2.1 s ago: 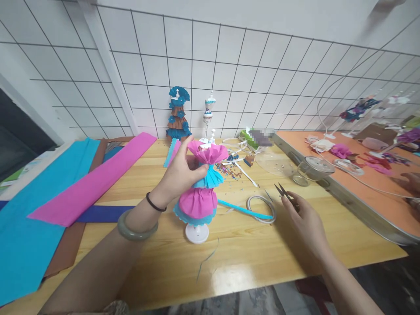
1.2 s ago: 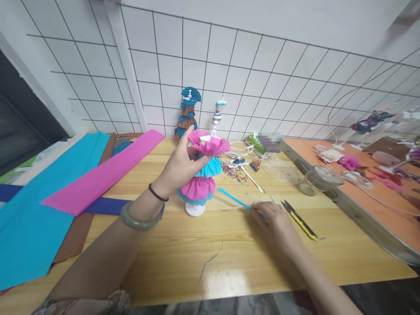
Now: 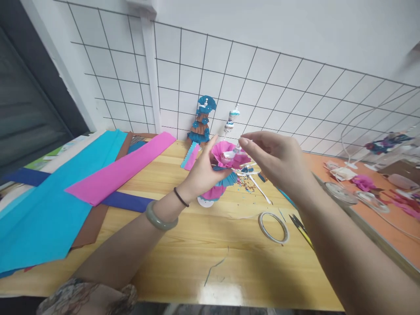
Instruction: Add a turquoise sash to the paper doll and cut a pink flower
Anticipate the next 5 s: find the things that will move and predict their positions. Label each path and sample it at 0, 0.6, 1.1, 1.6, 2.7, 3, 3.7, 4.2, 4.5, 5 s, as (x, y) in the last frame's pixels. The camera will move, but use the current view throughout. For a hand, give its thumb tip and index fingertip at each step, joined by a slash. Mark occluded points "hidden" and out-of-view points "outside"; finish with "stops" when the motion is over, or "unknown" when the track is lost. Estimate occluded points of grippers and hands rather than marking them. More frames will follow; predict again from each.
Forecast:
pink and turquoise paper doll on white stand: (220, 176) (241, 180) (239, 182) (223, 187) (223, 189) (223, 190) (224, 190) (211, 163) (212, 168) (212, 168)
left hand: (236, 170)/(220, 135) (237, 174)/(214, 136) (231, 161)/(221, 147) (235, 171)/(236, 171) (231, 171)/(228, 174) (232, 173)/(228, 176) (232, 173)/(229, 177) (217, 154)/(218, 152) (219, 162)/(219, 154) (221, 165)/(221, 158)
right hand: (241, 142)/(239, 145) (259, 136)/(255, 137) (255, 135)/(252, 137) (236, 134)/(232, 134) (238, 172)/(235, 171) (237, 174)/(234, 171) (238, 172)/(236, 172) (239, 190)/(238, 185) (234, 184)/(233, 179) (221, 171)/(222, 156)

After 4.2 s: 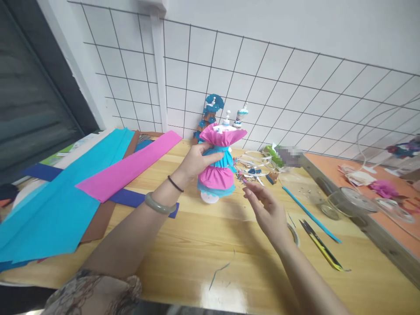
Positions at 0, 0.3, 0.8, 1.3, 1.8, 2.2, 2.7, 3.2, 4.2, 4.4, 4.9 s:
pink and turquoise paper doll on white stand: (219, 163) (220, 168) (219, 168) (221, 169) (222, 167) (222, 168) (222, 168) (222, 167) (229, 165) stops
left hand: (225, 154)/(225, 152) (227, 162)/(227, 154) (228, 166)/(228, 158) (226, 167)/(229, 159) (228, 166)/(229, 157) (228, 167)/(229, 157) (229, 166)/(230, 158) (230, 167)/(228, 156) (229, 180)/(231, 167) (229, 175)/(229, 168) (229, 175)/(230, 169)
right hand: (247, 193)/(246, 187) (242, 186)/(241, 181) (229, 172)/(230, 157) (227, 161)/(226, 155) (229, 163)/(225, 154) (230, 164)/(225, 155) (229, 163)/(225, 155) (227, 167)/(226, 158) (237, 158)/(231, 155) (236, 158)/(230, 155) (233, 161)/(231, 155)

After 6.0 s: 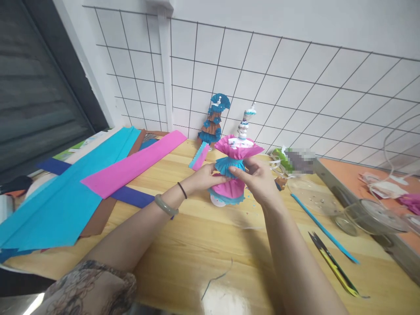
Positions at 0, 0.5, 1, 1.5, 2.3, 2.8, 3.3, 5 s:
right hand: (232, 168)/(231, 160) (234, 166)/(232, 159) (238, 165)/(234, 155) (254, 156)/(246, 149) (281, 151)/(269, 140) (257, 156)/(267, 142) (229, 160)/(238, 143) (234, 164)/(235, 154)

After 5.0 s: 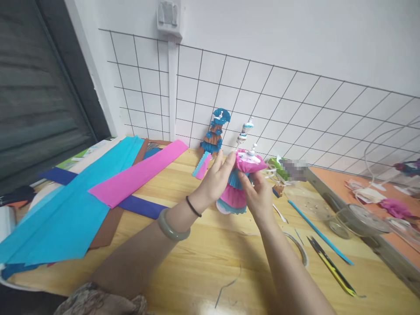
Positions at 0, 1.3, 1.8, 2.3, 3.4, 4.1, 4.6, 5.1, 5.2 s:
pink and turquoise paper doll on white stand: (238, 183) (238, 182) (239, 183) (252, 186) (252, 169) (226, 151) stops
left hand: (234, 154)/(229, 148) (230, 152)/(231, 149) (230, 152)/(233, 150) (231, 154)/(236, 157) (234, 172)/(221, 152) (208, 139)/(201, 131) (208, 140)/(199, 130) (209, 143)/(199, 134) (210, 145)/(200, 135)
right hand: (240, 173)/(240, 164) (243, 175)/(240, 164) (242, 177)/(241, 166) (265, 172)/(254, 170) (261, 160)/(255, 162) (228, 143)/(226, 141) (231, 147)/(228, 144) (235, 149)/(234, 145) (234, 152)/(234, 148)

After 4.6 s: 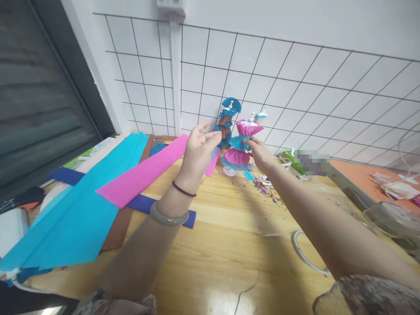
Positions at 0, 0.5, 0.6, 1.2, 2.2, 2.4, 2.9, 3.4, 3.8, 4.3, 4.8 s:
small pink paper piece with turquoise trim: (213, 164) (213, 164) (213, 164) (213, 164) (213, 164) (213, 164) (213, 164) (211, 163) (237, 199) (246, 228) (254, 224)
left hand: (222, 134)/(210, 123) (223, 137)/(210, 126) (224, 139)/(211, 129) (230, 146)/(217, 135) (254, 217)/(247, 213) (250, 221)/(247, 212) (214, 172)/(207, 163) (208, 161)/(205, 160) (233, 204)/(235, 197) (239, 225)/(241, 217) (240, 218)/(238, 207)
right hand: (243, 140)/(240, 138) (248, 142)/(246, 139) (247, 145)/(246, 141) (258, 194)/(254, 185) (263, 227)/(252, 226) (266, 223)/(255, 222) (268, 224)/(277, 240) (269, 224)/(279, 240) (267, 226)/(260, 226) (267, 227)/(259, 209) (270, 220)/(265, 214)

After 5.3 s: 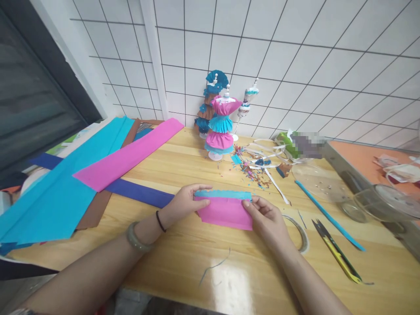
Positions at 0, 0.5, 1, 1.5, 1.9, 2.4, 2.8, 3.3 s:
yellow and black thread snips: (337, 251) (337, 251) (337, 251) (337, 251) (337, 251) (331, 249) (327, 247) (263, 205)
small pink paper piece with turquoise trim: (224, 209) (221, 211) (220, 201) (217, 196) (210, 193) (199, 181) (200, 183) (198, 186)
left hand: (212, 202)/(212, 188) (210, 200)/(210, 186) (213, 200)/(213, 198) (210, 193)/(210, 192) (205, 185)/(211, 183) (190, 175)/(195, 169) (192, 176)/(198, 171) (199, 184)/(202, 176)
right hand: (244, 203)/(244, 206) (239, 208)/(239, 208) (242, 203)/(241, 199) (240, 207)/(242, 201) (233, 213)/(235, 202) (305, 205)/(306, 198) (315, 228)/(315, 224) (264, 196)/(261, 196)

